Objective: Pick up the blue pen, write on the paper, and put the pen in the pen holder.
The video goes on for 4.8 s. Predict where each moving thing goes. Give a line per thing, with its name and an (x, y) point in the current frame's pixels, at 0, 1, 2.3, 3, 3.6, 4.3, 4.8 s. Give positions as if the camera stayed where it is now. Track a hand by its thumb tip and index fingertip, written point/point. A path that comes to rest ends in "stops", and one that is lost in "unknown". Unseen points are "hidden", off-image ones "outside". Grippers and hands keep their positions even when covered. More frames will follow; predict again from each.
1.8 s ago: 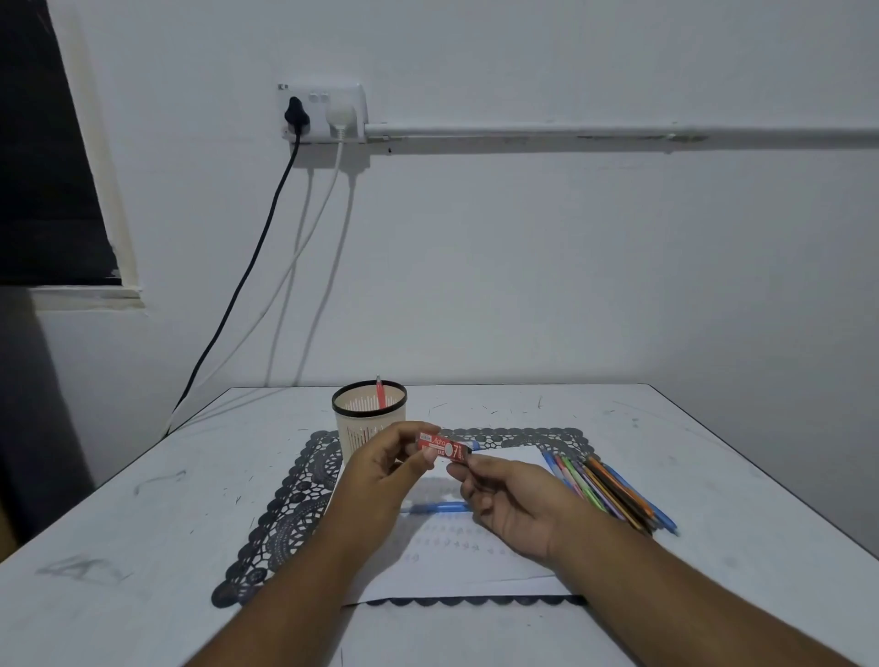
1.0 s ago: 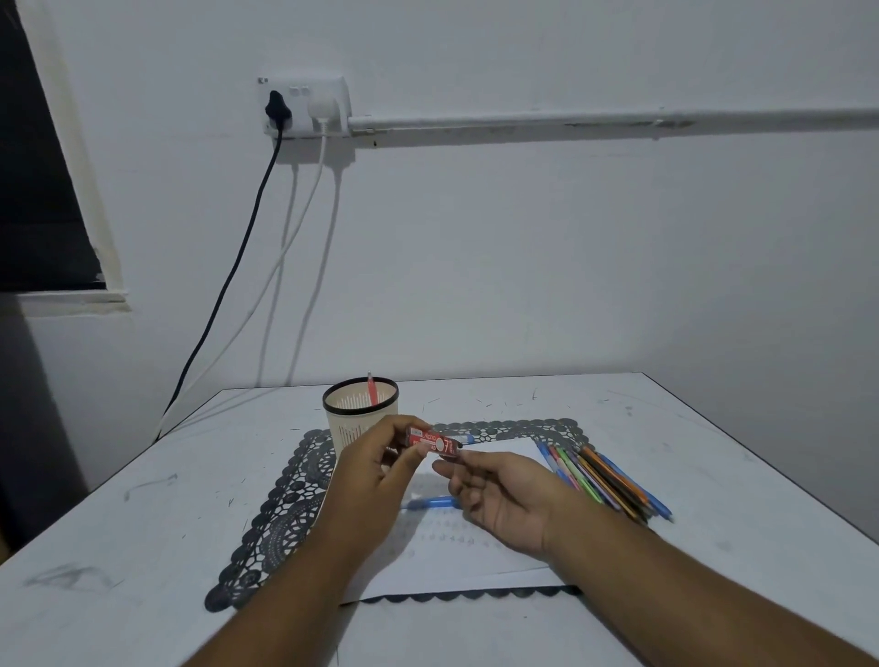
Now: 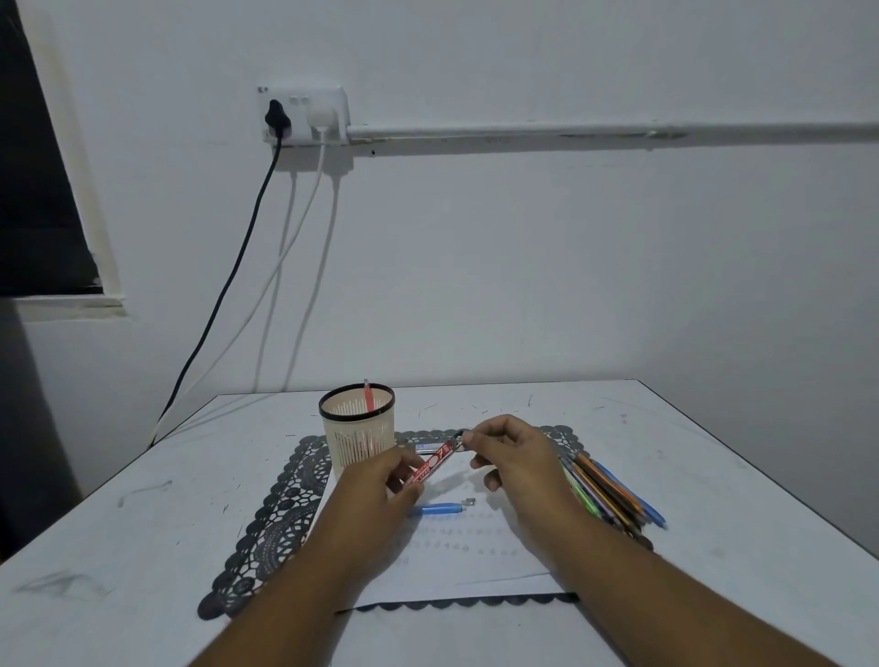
red-labelled pencil lead case: (434, 462) (440, 459) (439, 460) (412, 423) (437, 440) (403, 418) hidden
left hand: (417, 482)/(431, 469) (424, 480)/(434, 469) (428, 486)/(436, 477) (422, 472)/(418, 457) (433, 479)/(436, 461) (416, 431)/(428, 404) (471, 390)/(463, 430)
right hand: (465, 438)/(471, 440) (470, 440)/(466, 428) (480, 413)/(481, 416) (504, 416)/(501, 415) (457, 440)/(439, 406) (498, 431)/(491, 427) (508, 432)/(501, 425)

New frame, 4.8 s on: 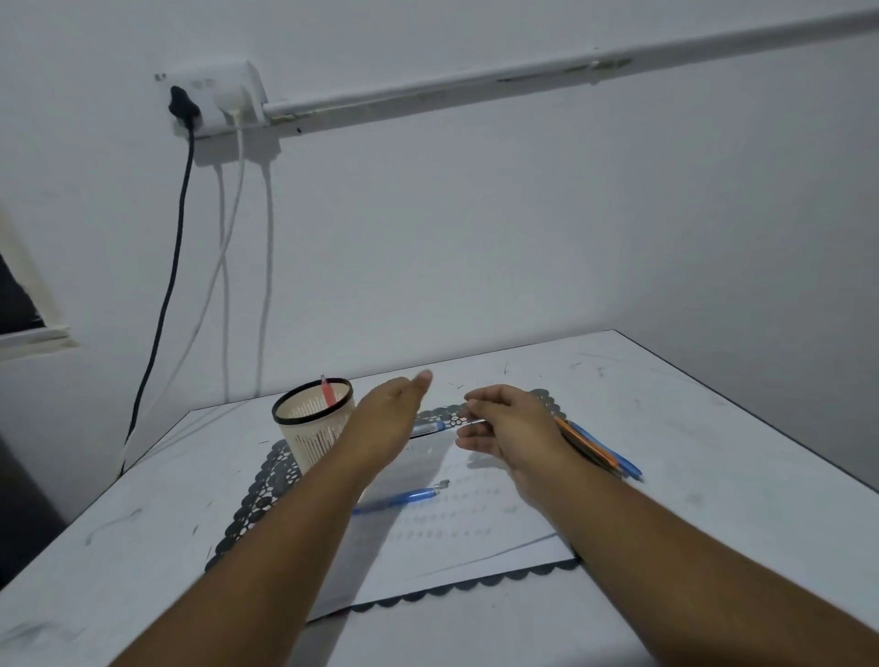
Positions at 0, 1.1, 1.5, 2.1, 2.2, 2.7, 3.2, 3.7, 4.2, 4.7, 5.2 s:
blue mechanical pencil (pen): (393, 502) (421, 496) (396, 468) (394, 454) (395, 455) (394, 450) (388, 446) (386, 452) (388, 464) (389, 475) (396, 478)
small silver pencil cap: (442, 484) (442, 484) (442, 484) (442, 484) (442, 484) (442, 484) (442, 484) (442, 484) (442, 484) (438, 477) (441, 466)
left hand: (426, 370)/(424, 413) (418, 484)/(415, 476) (394, 466)/(399, 467) (394, 458)/(399, 459) (395, 458)/(400, 460) (393, 455)/(399, 457) (387, 449)/(393, 449) (388, 454)/(392, 453) (388, 462)/(394, 464) (389, 468)/(393, 472) (391, 474)/(396, 478)
right hand: (472, 407)/(465, 401) (470, 412)/(467, 401) (451, 411)/(449, 404) (432, 407)/(434, 404) (434, 401)/(436, 398) (420, 424)/(419, 424) (427, 424)/(420, 431) (435, 477)/(433, 484) (442, 444)/(443, 439) (438, 471)/(447, 474) (446, 464)/(444, 466)

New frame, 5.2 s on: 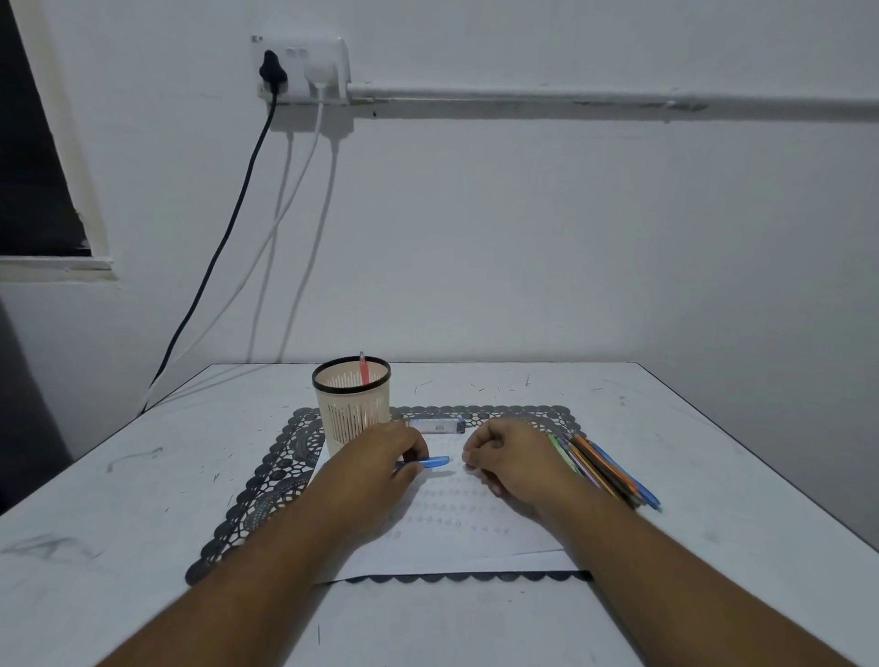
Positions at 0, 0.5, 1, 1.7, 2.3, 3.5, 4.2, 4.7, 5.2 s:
blue mechanical pencil (pen): (426, 463) (426, 457) (427, 457) (427, 457) (422, 446) (433, 434) (456, 429) (464, 424) (486, 418)
small silver pencil cap: (466, 461) (450, 449) (452, 447) (451, 448) (453, 438) hidden hidden hidden hidden
left hand: (417, 459)/(423, 464) (419, 455)/(426, 460) (422, 454)/(428, 458) (420, 454)/(425, 458) (414, 447)/(421, 449) (426, 432)/(432, 435) (431, 453)/(447, 452) (439, 460)/(442, 471) (440, 462)/(443, 472)
right hand: (470, 460)/(468, 461) (456, 452)/(449, 450) (456, 452)/(453, 451) (458, 455)/(453, 453) (464, 440)/(467, 428) (464, 423)/(459, 414) (487, 392)/(480, 395) (486, 382)/(464, 383) (527, 372)/(500, 405)

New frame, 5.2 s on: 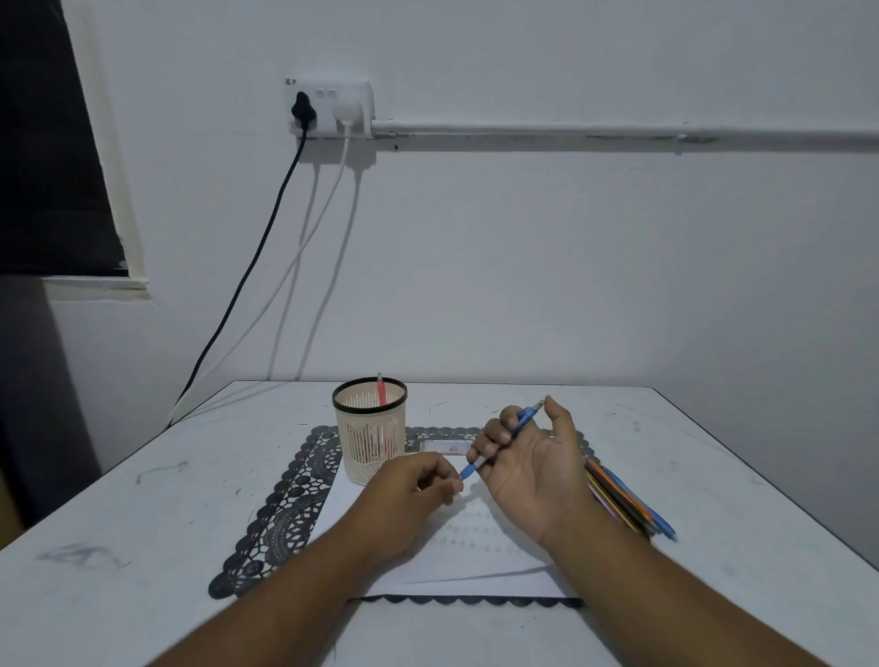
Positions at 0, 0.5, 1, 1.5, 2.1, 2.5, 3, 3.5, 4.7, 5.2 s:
left hand: (454, 484)/(457, 495) (459, 484)/(455, 495) (458, 489)/(454, 498) (459, 489)/(457, 496) (462, 496)/(458, 501) (462, 498)/(459, 503) (463, 500)/(456, 503) (465, 497)/(460, 500) (465, 485)/(467, 484) (463, 486)/(465, 488)
right hand: (540, 397)/(513, 429) (537, 407)/(523, 440) (537, 408)/(525, 442) (542, 402)/(525, 442) (535, 406)/(527, 443) (535, 406)/(526, 444) (532, 404)/(526, 444) (540, 401)/(530, 441) (552, 404)/(542, 435) (556, 402)/(541, 435)

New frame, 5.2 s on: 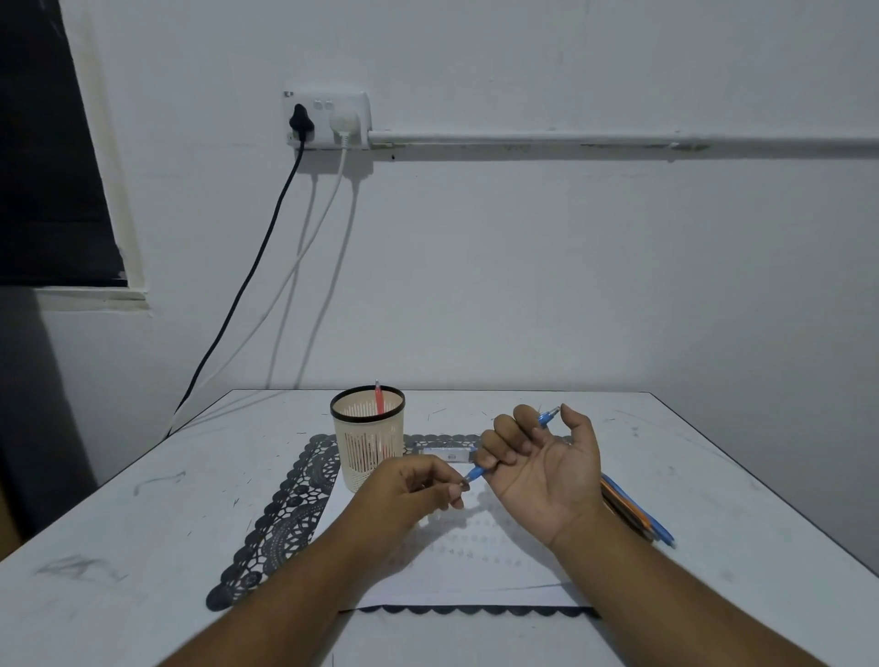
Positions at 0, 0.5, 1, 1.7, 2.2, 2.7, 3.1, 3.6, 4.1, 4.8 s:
blue mechanical pencil (pen): (511, 446) (508, 448) (484, 473) (465, 508) (462, 508) (463, 509) (474, 500) (470, 509) (469, 511) (477, 509)
left hand: (461, 494)/(463, 496) (447, 473)/(451, 483) (400, 479)/(368, 510) (408, 485)/(375, 513) stops
right hand: (553, 409)/(538, 442) (492, 420)/(474, 437) (440, 508)/(435, 506) (434, 550)/(436, 548) (432, 550)/(434, 547) (431, 553)/(436, 549) (440, 542)/(445, 543) (439, 551)/(446, 549) (437, 556)/(445, 552) (446, 547)/(455, 550)

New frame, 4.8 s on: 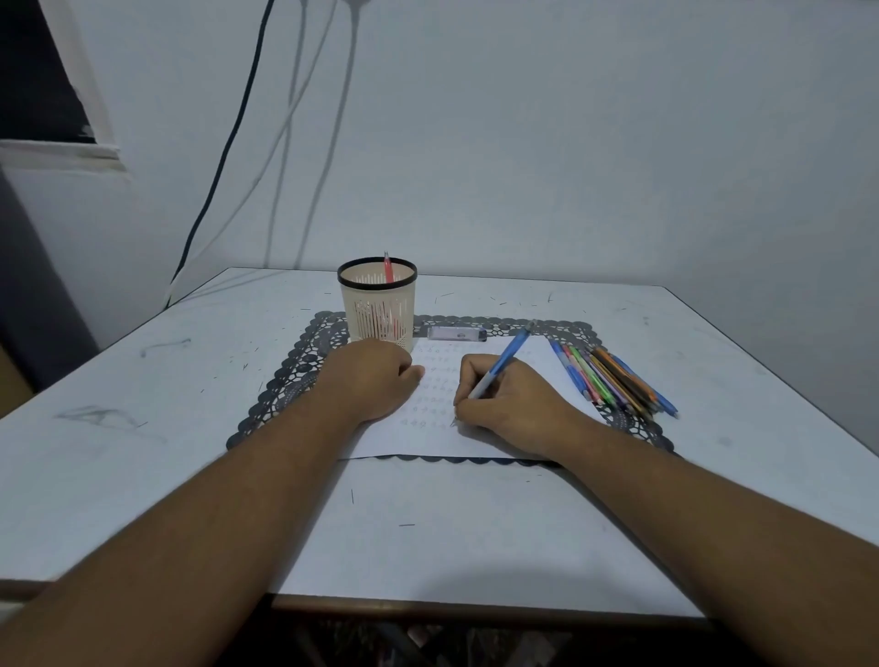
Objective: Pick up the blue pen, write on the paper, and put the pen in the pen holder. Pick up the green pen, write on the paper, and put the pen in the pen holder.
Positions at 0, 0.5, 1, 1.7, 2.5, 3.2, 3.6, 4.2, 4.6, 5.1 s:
blue mechanical pencil (pen): (492, 374) (491, 375) (491, 376) (538, 341) (538, 315) (395, 231) (384, 270) (367, 276) stops
left hand: (417, 358)/(386, 382) (418, 357)/(387, 381) (418, 356)/(387, 380) (418, 357)/(387, 383) (400, 322)/(314, 280) (401, 335)/(362, 303) (398, 335)/(362, 303) (437, 333)/(419, 354) (438, 368)/(413, 382) (435, 369)/(413, 382)
right hand: (459, 408)/(468, 409) (458, 410)/(469, 410) (457, 414)/(467, 413) (490, 370)/(496, 364) (532, 312)/(525, 314) (410, 193)/(404, 183) (386, 242)/(387, 231) (470, 362)/(483, 374) (492, 352)/(497, 358) (585, 362)/(579, 357)

